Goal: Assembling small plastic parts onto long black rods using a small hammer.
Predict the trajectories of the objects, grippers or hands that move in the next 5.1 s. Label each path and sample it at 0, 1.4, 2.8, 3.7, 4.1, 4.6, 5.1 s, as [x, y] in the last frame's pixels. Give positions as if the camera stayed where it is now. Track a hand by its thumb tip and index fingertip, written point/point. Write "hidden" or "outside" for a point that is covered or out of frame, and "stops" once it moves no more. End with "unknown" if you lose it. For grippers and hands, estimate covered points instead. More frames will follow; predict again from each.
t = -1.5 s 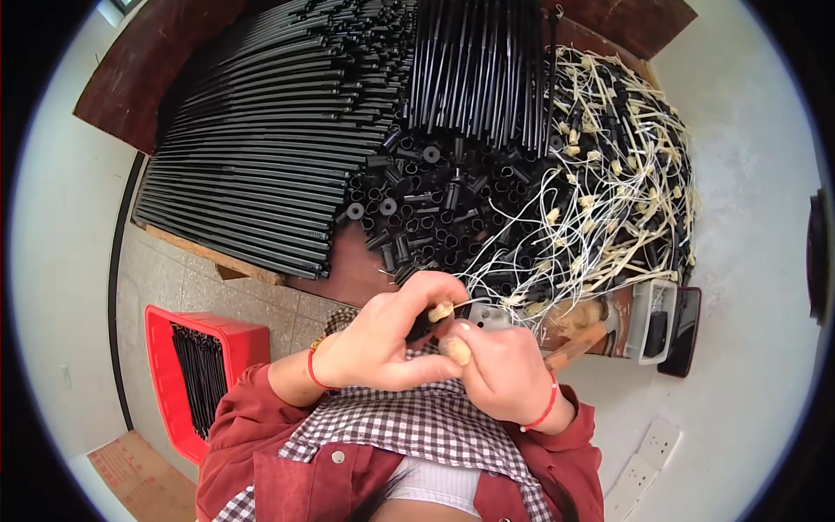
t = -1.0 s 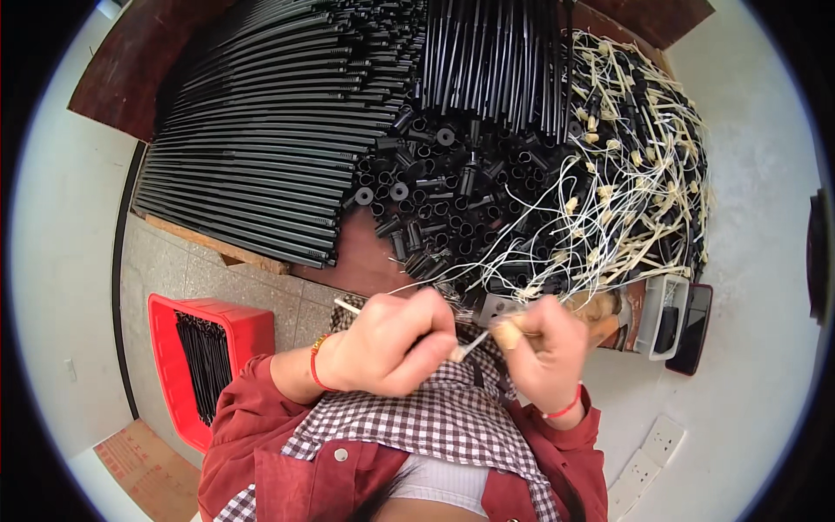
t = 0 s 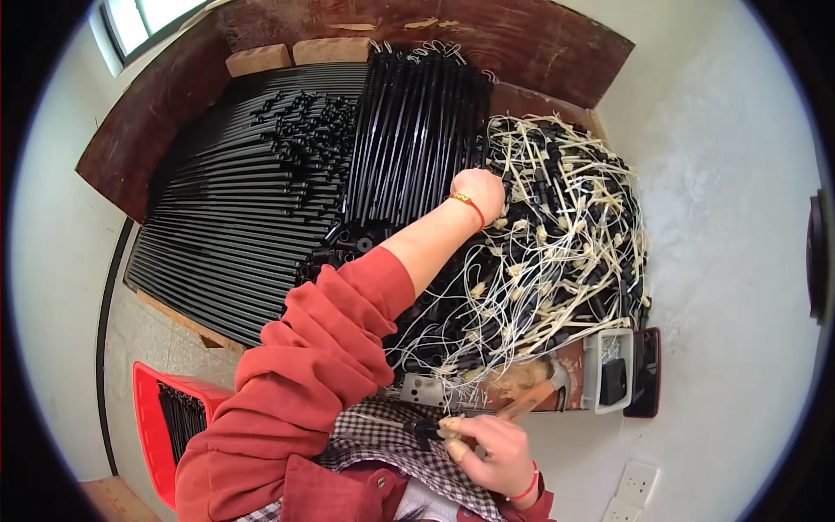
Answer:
cream plastic insert with black runner and cord: [423, 431] [376, 422] [565, 391] [419, 398] [377, 424] [376, 444] [362, 402]
long black rod: hidden [230, 161] [271, 242] [299, 398] [318, 426] [330, 434] [307, 416]
left hand: [492, 197]/[479, 196] [245, 171]/[247, 155] [316, 283]/[339, 264] [368, 411]/[393, 384] [360, 448]/[386, 429] [347, 432]/[348, 414] [308, 424]/[305, 415]
right hand: [450, 443]/[445, 425] [401, 451]/[408, 432] [650, 438]/[639, 406] [429, 401]/[433, 382] [379, 430]/[371, 407] [369, 449]/[366, 421] [373, 381]/[362, 360]

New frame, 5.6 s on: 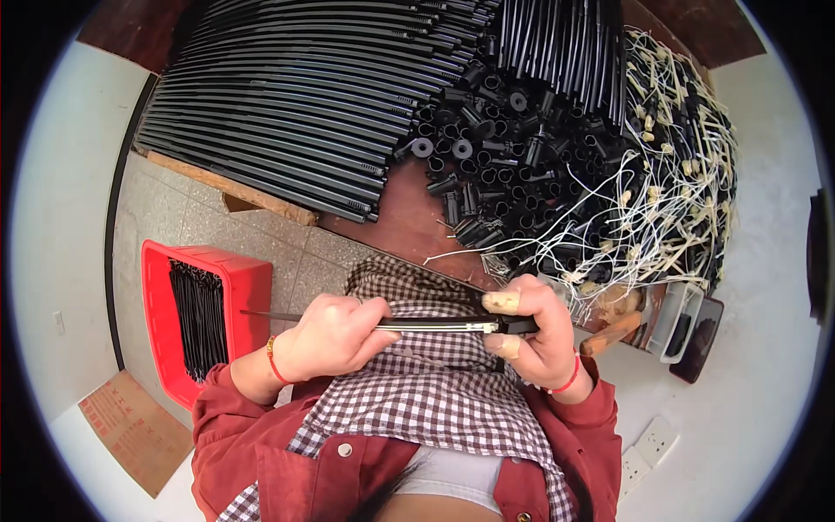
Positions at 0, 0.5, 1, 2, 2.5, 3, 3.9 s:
cream plastic insert with black runner and cord: [478, 326] [444, 339] [351, 280] [407, 266] [418, 275] [462, 312] hidden
long black rod: [394, 324] [383, 341] [332, 304] [358, 290] [365, 291] [379, 320] [384, 300]
black plastic end cap: [518, 325] [495, 331] [354, 519] hidden hidden hidden hidden
black plastic end cap: hidden hidden hidden [434, 188] [438, 182] [496, 309] [536, 316]
left hand: [389, 334]/[377, 321] [388, 350]/[370, 339] [336, 319]/[332, 322] [362, 298]/[361, 300] [371, 299]/[368, 296] [386, 330]/[374, 323] [439, 312]/[427, 301]
right hand: [468, 347]/[490, 315] [437, 352]/[464, 302] [361, 476]/[363, 473] [484, 201]/[487, 183] [449, 190]/[438, 171] [452, 323]/[458, 299] [599, 299]/[604, 291]

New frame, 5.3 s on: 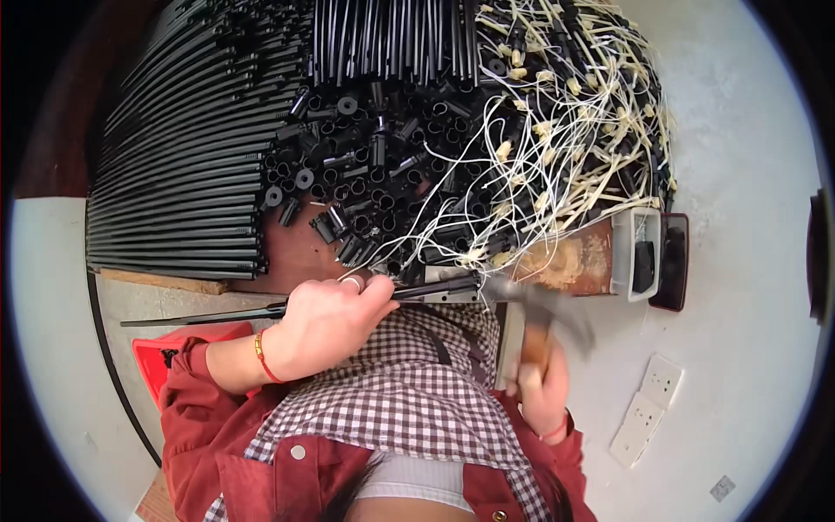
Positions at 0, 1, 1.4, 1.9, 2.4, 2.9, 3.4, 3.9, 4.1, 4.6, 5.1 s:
long black rod: [313, 307] [526, 218] outside hidden hidden hidden hidden hidden hidden hidden hidden
black plastic end cap: [462, 283] [707, 103] hidden hidden hidden hidden hidden hidden hidden hidden hidden
small wooden-handled hammer: [536, 337] [571, 305] stops
cream plastic insert with black runner and cord: hidden hidden [601, 233] [523, 224] [331, 279] [327, 318] [392, 346] [378, 360] [380, 372] [586, 266] [622, 314]
long black rod: hidden hidden hidden hidden hidden hidden hidden hidden [172, 114] [232, 158] [228, 183]
left hand: [388, 299]/[372, 291] [333, 359]/[336, 348] [358, 106]/[354, 106] [500, 116]/[506, 115] [353, 310]/[386, 287] [391, 307]/[400, 279] [417, 359]/[411, 344] [368, 358]/[375, 324] [214, 129]/[210, 100] [245, 159]/[255, 124] [290, 213]/[317, 174]
right hand: [531, 355]/[548, 322] [651, 181]/[648, 164] [594, 249]/[594, 222] [496, 318]/[498, 282] [664, 275]/[656, 284] [428, 319]/[441, 312] [435, 321]/[442, 308] [425, 376]/[408, 361] [443, 382]/[429, 358] [681, 334]/[671, 295] [684, 365]/[681, 341]

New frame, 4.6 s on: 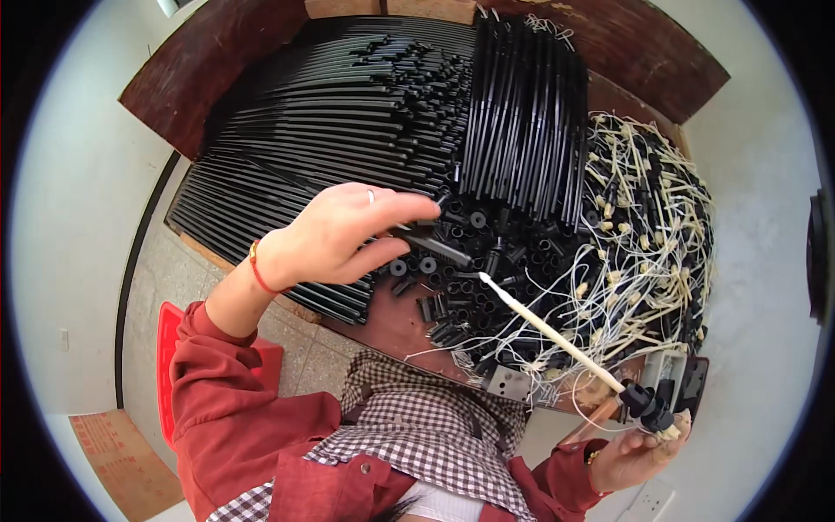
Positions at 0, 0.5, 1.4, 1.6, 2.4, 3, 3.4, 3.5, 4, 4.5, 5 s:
cream plastic insert with black runner and cord: [616, 386] [633, 428] [495, 417] [453, 418] [446, 391] [427, 400] [350, 370] [352, 380] [360, 389] [363, 387] [356, 366]
long black rod: [391, 231] [397, 255] [442, 404] [417, 410] [379, 391] [375, 401] [334, 390] [334, 404] [326, 408] [330, 409] [341, 393]
black plastic end cap: hidden hidden hidden hidden [471, 381] [456, 390] [352, 453] [318, 469] [333, 468] [327, 474] hidden
left hand: [399, 236]/[421, 215] [435, 296]/[467, 278] [439, 426]/[462, 400] [415, 429]/[427, 411] [386, 400]/[374, 393] [387, 411]/[367, 409] [332, 408]/[328, 416] [330, 415]/[328, 426] [324, 418]/[327, 428] [331, 416]/[334, 427] [340, 402]/[344, 417]
right hand: [676, 444]/[675, 415] [674, 470]/[676, 453] [505, 426]/[513, 396] [431, 421]/[428, 398] [465, 370]/[436, 372] [458, 400]/[450, 371] [361, 506]/[346, 488] [319, 487]/[299, 462] [336, 485]/[313, 462] [319, 486]/[295, 468] [345, 408]/[328, 388]

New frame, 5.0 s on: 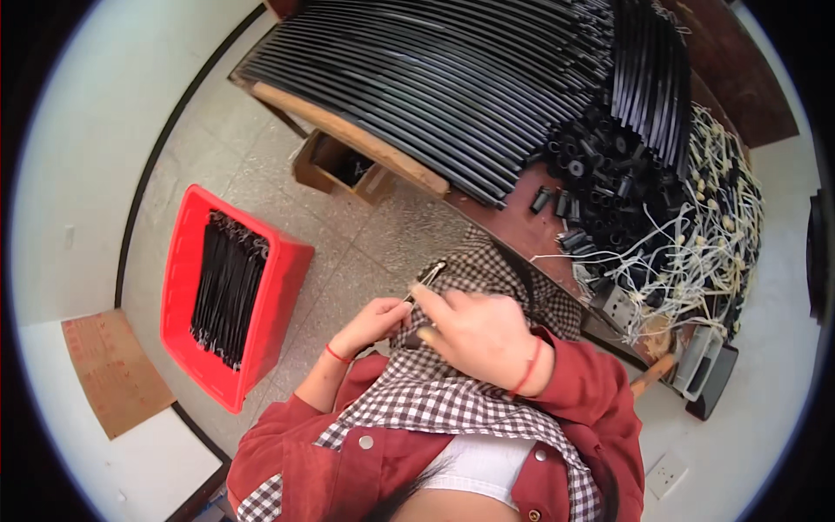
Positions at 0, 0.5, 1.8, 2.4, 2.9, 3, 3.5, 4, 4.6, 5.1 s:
small wooden-handled hammer: [654, 373] [654, 373] [654, 373] [654, 373] [654, 373] [654, 373] [654, 373] [654, 373] [628, 383] [664, 387]
cream plastic insert with black runner and cord: [434, 270] [499, 275] hidden hidden hidden hidden hidden hidden hidden hidden
long black rod: [410, 299] [446, 292] [507, 330] [471, 306] [524, 280] [527, 278] [523, 276] [519, 274] [522, 266] [522, 278]
black plastic end cap: hidden [548, 223] [564, 326] [560, 313] [617, 316] [620, 316] [619, 314] [619, 313] [614, 314] [612, 325]
left hand: [407, 310]/[407, 327] [444, 304]/[438, 315] [496, 341]/[476, 344] [498, 323]/[474, 318] [562, 304]/[559, 291] [564, 302]/[563, 290] [563, 303]/[562, 290] [565, 303]/[560, 288] [561, 298]/[558, 282] [556, 310]/[559, 291]
right hand: [444, 310]/[434, 281] [554, 235]/[545, 209] [562, 319]/[563, 312] [622, 256]/[621, 247] [626, 324]/[631, 315] [625, 322]/[629, 314] [623, 327]/[629, 318] [644, 328]/[653, 307] [613, 390]/[630, 368] [658, 394]/[655, 381]

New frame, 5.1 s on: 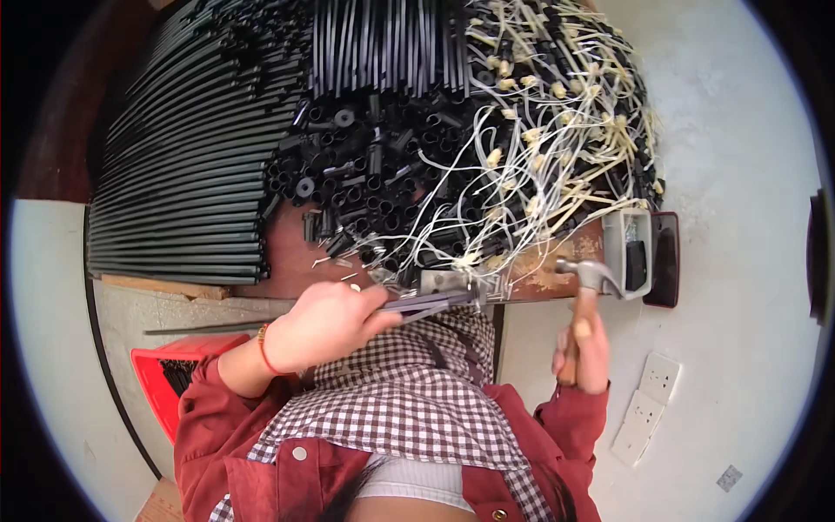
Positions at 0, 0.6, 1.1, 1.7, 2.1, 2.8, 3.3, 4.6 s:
small wooden-handled hammer: [582, 313] [563, 301] stops
long black rod: [326, 317] [498, 215] outside hidden hidden hidden hidden hidden
black plastic end cap: [461, 296] [646, 83] hidden hidden hidden hidden hidden hidden
cream plastic insert with black runner and cord: hidden hidden [521, 193] [398, 358] [389, 366] [346, 324] [381, 349] [618, 280]
left hand: [382, 322]/[374, 302] [329, 355]/[343, 357] [380, 29]/[361, 17] [376, 361]/[384, 350] [389, 366]/[414, 333] [381, 323]/[389, 297] [405, 372]/[395, 352] [285, 152]/[313, 114]
right hand: [576, 326]/[572, 307] [611, 211]/[608, 196] [485, 310]/[474, 289] [611, 249]/[603, 257] [445, 253]/[396, 267] [421, 308]/[432, 309] [412, 364]/[400, 351] [691, 366]/[692, 334]

